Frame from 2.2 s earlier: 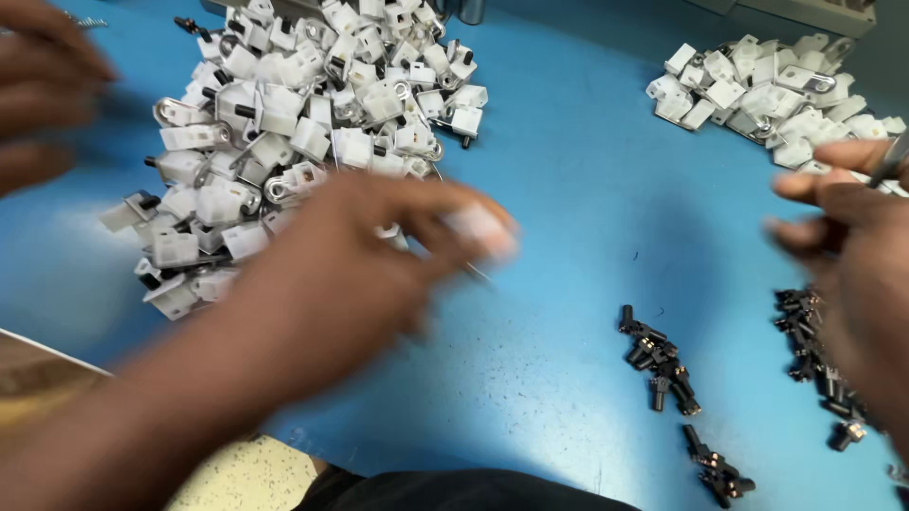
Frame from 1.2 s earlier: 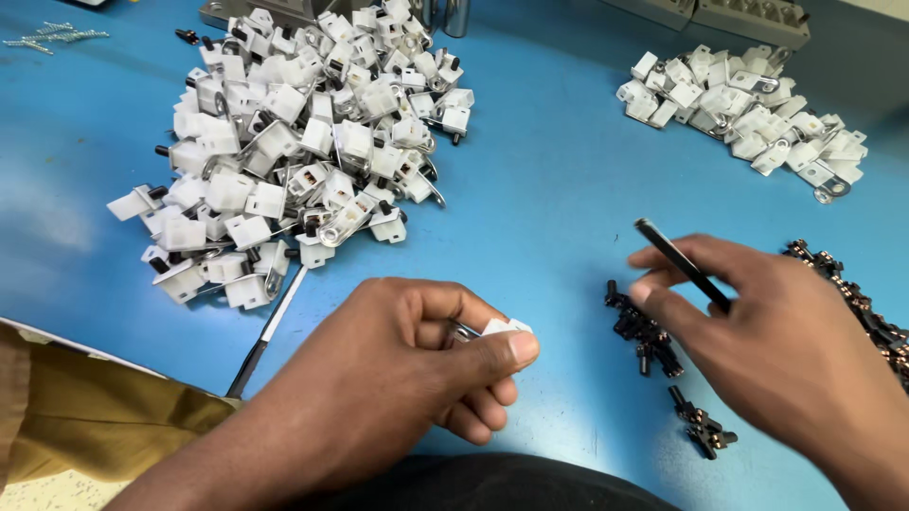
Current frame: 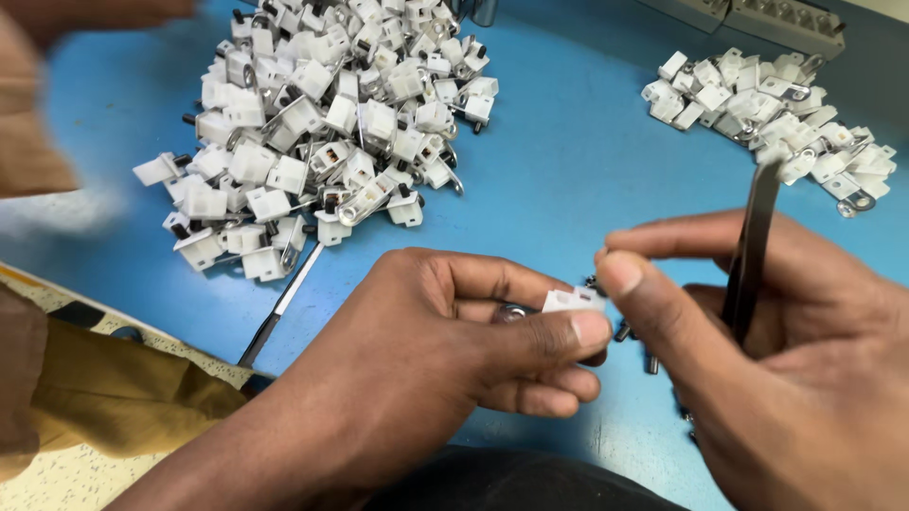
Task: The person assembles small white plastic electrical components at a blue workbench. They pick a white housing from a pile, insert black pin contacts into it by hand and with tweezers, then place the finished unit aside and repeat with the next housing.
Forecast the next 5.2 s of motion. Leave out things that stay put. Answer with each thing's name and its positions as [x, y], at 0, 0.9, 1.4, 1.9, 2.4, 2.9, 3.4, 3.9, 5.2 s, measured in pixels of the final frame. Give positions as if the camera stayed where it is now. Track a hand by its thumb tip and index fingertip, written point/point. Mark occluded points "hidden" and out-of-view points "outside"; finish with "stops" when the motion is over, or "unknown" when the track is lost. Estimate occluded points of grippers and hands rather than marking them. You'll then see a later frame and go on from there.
metal tweezers: [750, 255] [784, 173] [818, 175] [830, 176] [743, 213] [612, 269] [729, 215] [672, 230] [780, 166]
white plastic housing: [568, 305] [616, 308] [446, 188] hidden hidden hidden hidden hidden hidden
white plastic housing: hidden hidden hidden hidden [792, 186] [498, 323] [585, 269] [550, 279] [596, 298]
black pin contact: [596, 282] [642, 307] hidden hidden hidden hidden hidden hidden hidden
left hand: [589, 319]/[589, 336] [640, 333]/[631, 334] [463, 204]/[450, 232] [302, 71]/[256, 8] [609, 298]/[573, 248] [540, 347]/[535, 342] [632, 292]/[584, 314] [589, 297]/[575, 304] [645, 331]/[636, 317]
right hand: [623, 279]/[633, 259] [759, 169]/[718, 167] unknown

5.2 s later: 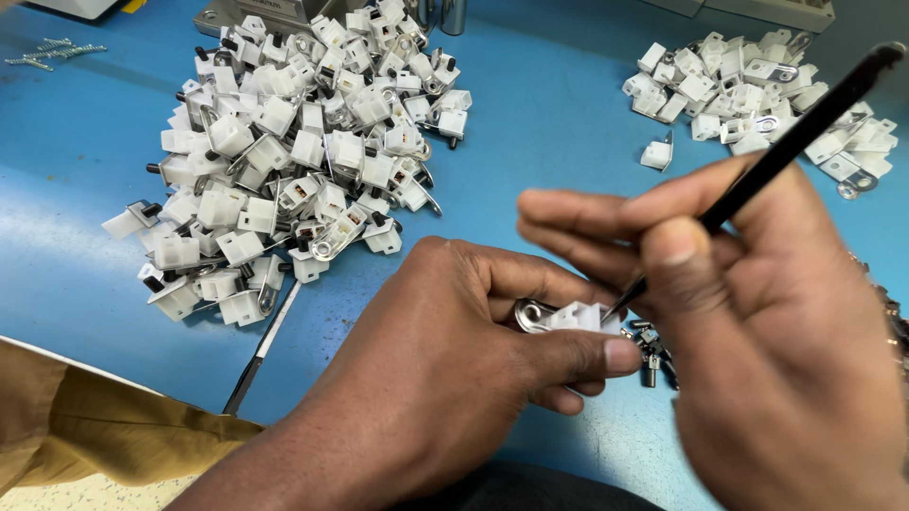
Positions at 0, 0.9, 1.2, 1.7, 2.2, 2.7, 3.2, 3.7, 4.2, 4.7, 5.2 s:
metal tweezers: [750, 185] [685, 182] [602, 344] [627, 328] [722, 248] [791, 186] [770, 167] [684, 170] [760, 117] [668, 240] [699, 240]
white plastic housing: [656, 153] [640, 201] [525, 354] [495, 360] [541, 283] [565, 269] [590, 278] [566, 311] [211, 55] hidden hidden
white plastic housing: hidden hidden hidden hidden hidden hidden hidden hidden hidden [597, 277] [508, 357]
black pin contact: hidden hidden hidden [606, 341] [600, 313] [589, 264] [615, 274] hidden hidden hidden hidden
left hand: [631, 355]/[624, 335] [363, 102]/[289, 22] [584, 333]/[582, 355] [567, 398]/[538, 375] [601, 311]/[563, 288] [637, 317]/[587, 267] [648, 335]/[616, 287] [621, 340]/[595, 314] [241, 87]/[204, 58] [529, 311]/[501, 229] [530, 387]/[545, 362]
right hand: [673, 168]/[645, 157] [646, 220]/[659, 232] [582, 364]/[578, 343] [611, 355]/[626, 334] [614, 277]/[626, 244] [799, 140]/[752, 129] [764, 139]/[722, 116] [636, 227]/[609, 213] [765, 139]/[778, 145] [629, 274]/[624, 288] [666, 258]/[664, 271]

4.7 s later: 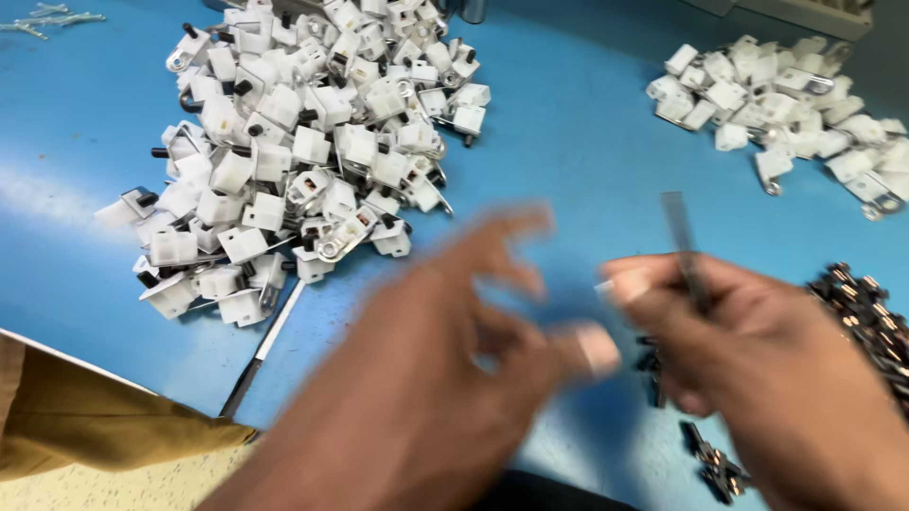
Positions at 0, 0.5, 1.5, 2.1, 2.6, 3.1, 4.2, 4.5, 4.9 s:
metal tweezers: [687, 255] [721, 257] [743, 308] [835, 208] [804, 192] [823, 144] [635, 271] [746, 216] [685, 243]
white plastic housing: [611, 288] [518, 372] [584, 350] [627, 360] [587, 309] hidden hidden hidden hidden
white plastic housing: [773, 166] [773, 166] [773, 166] hidden hidden [749, 164] [524, 400] [576, 348] [574, 328]
black pin contact: hidden [637, 330] [594, 329] [638, 357] hidden hidden hidden hidden hidden
black pin contact: hidden hidden hidden hidden hidden hidden [598, 349] [606, 290] [584, 304]
left hand: [546, 331]/[519, 239] [542, 407]/[556, 378] [620, 390]/[612, 395] [674, 412]/[657, 392] [606, 339]/[578, 339] [326, 67]/[273, 57] [565, 423]/[546, 417] [609, 369]/[572, 380] [623, 336]/[606, 327]
right hand: [645, 289]/[637, 301] [685, 275]/[680, 286] [632, 337]/[637, 311] [843, 185]/[812, 156] [771, 188]/[748, 175] [743, 188]/[753, 209] [614, 318]/[632, 323] [633, 268]/[642, 257] [680, 248]/[650, 227]

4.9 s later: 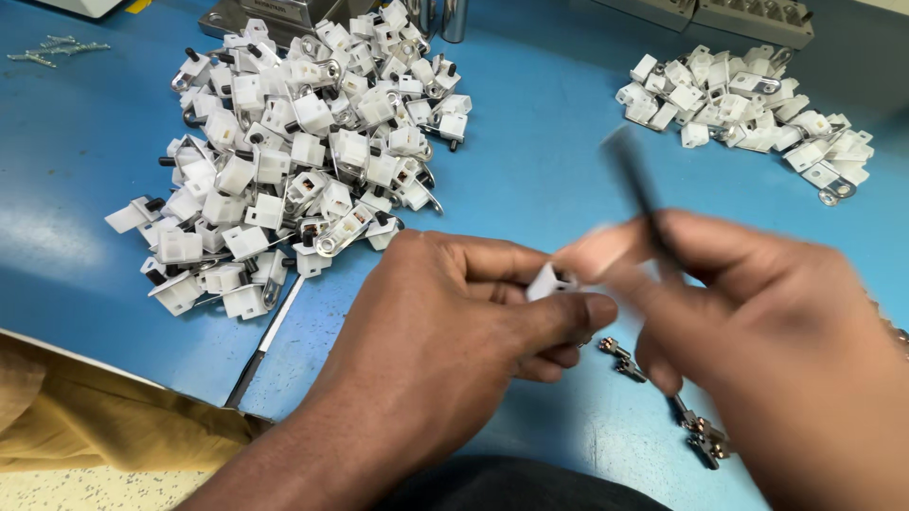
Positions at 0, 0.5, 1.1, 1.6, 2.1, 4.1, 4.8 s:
metal tweezers: [646, 213] [741, 146] [759, 170] [745, 177] [746, 168] hidden [624, 308]
white plastic housing: [551, 284] [592, 295] [588, 294] [591, 289] [596, 295] hidden hidden
black pin contact: [562, 274] [604, 289] [597, 286] [601, 280] hidden hidden hidden
left hand: [599, 302]/[587, 302] [629, 340]/[586, 352] [639, 320]/[620, 324] [637, 320]/[618, 324] [646, 334]/[595, 374] [586, 228]/[575, 264] [528, 343]/[523, 349]
right hand: [641, 215]/[617, 203] [699, 156]/[665, 147] [798, 122]/[749, 117] [833, 95]/[733, 116] [727, 142]/[663, 176] unknown

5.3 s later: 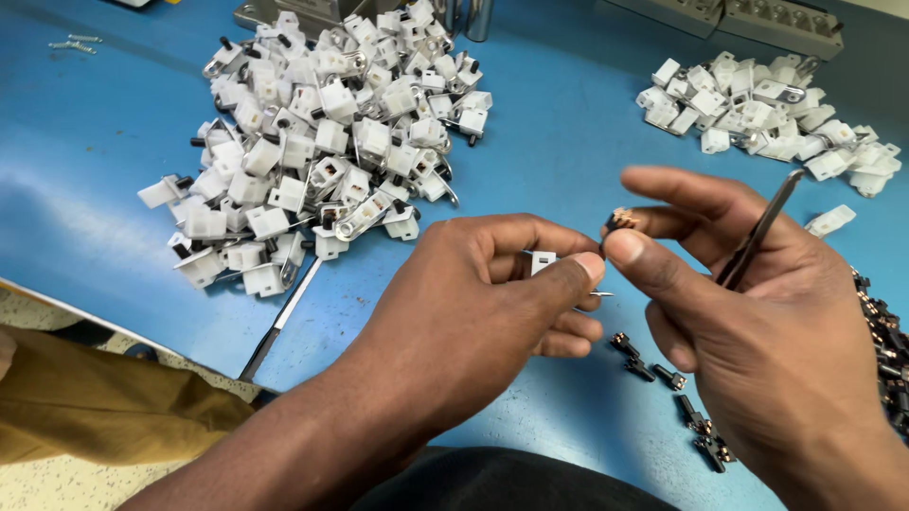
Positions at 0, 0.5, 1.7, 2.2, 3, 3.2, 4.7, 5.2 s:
metal tweezers: [757, 234] [806, 223] [896, 266] [848, 260] [785, 252] [783, 176] [684, 315] [803, 211]
white plastic housing: [547, 267] [553, 277] [634, 205] [752, 94] [591, 245] [614, 261] hidden hidden
white plastic housing: [831, 220] [831, 220] hidden hidden hidden hidden [529, 333] [602, 286]
black pin contact: [619, 220] [633, 217] [648, 188] [624, 208] [597, 232] [623, 247] hidden hidden
black pin contact: [623, 343] [623, 343] [623, 343] [623, 343] [623, 343] [623, 343] hidden [618, 248]
left hand: [590, 262]/[595, 266] [608, 292]/[580, 272] [685, 236]/[636, 233] outside/[814, 135] [620, 279]/[602, 262] [652, 299]/[628, 301] [571, 337]/[562, 355] [637, 312]/[601, 307]
right hand: [629, 244]/[635, 207] [645, 214]/[639, 200] [723, 238]/[727, 235] [768, 233]/[780, 230] [808, 193]/[778, 188] outside/[777, 104] [612, 334]/[626, 315] [658, 230]/[652, 224]

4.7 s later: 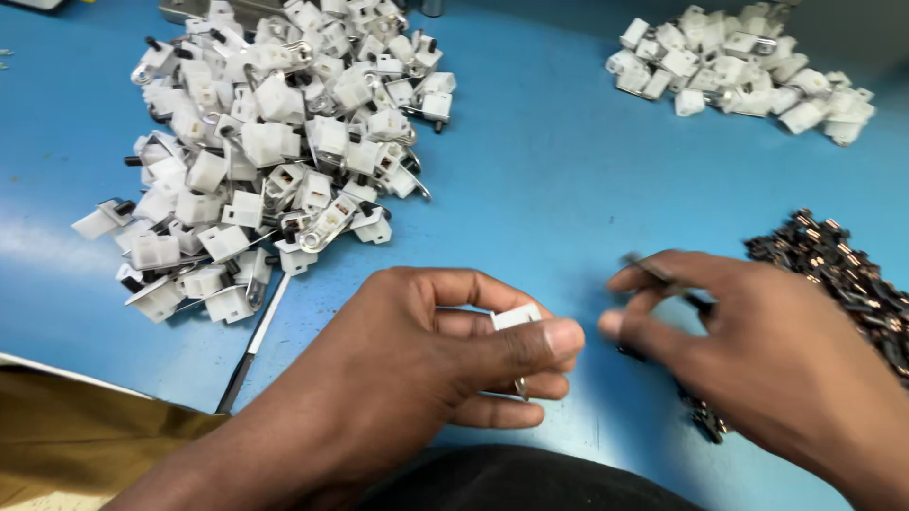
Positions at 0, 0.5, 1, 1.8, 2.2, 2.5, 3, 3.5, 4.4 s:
metal tweezers: [673, 285] [794, 170] [764, 247] [758, 127] [757, 145] [751, 148] [822, 87] [737, 78] [778, 174]
white plastic housing: [517, 321] [587, 271] [571, 286] [588, 289] [580, 276] [585, 278] hidden hidden hidden
white plastic housing: hidden hidden hidden hidden hidden hidden hidden [702, 94] [601, 306]
black pin contact: hidden [600, 231] [580, 261] [596, 277] [590, 265] hidden hidden hidden hidden
black pin contact: [632, 347] [632, 347] [632, 347] [632, 347] [632, 347] [632, 347] [632, 347] [632, 347] [651, 242]
left hand: [559, 328]/[553, 343] [627, 303]/[588, 294] [607, 332]/[563, 300] [648, 332]/[599, 331] [645, 316]/[603, 316] [632, 325]/[584, 340] [463, 231]/[468, 240] [254, 61]/[232, 89] [647, 345]/[576, 337]
right hand: [602, 313]/[614, 290] [641, 205]/[634, 197] [633, 262]/[636, 250] [747, 93]/[738, 73] [738, 136]/[711, 111] [681, 113]/[673, 101] [772, 116]/[748, 110] [693, 107]/[709, 108] [656, 225]/[656, 211]

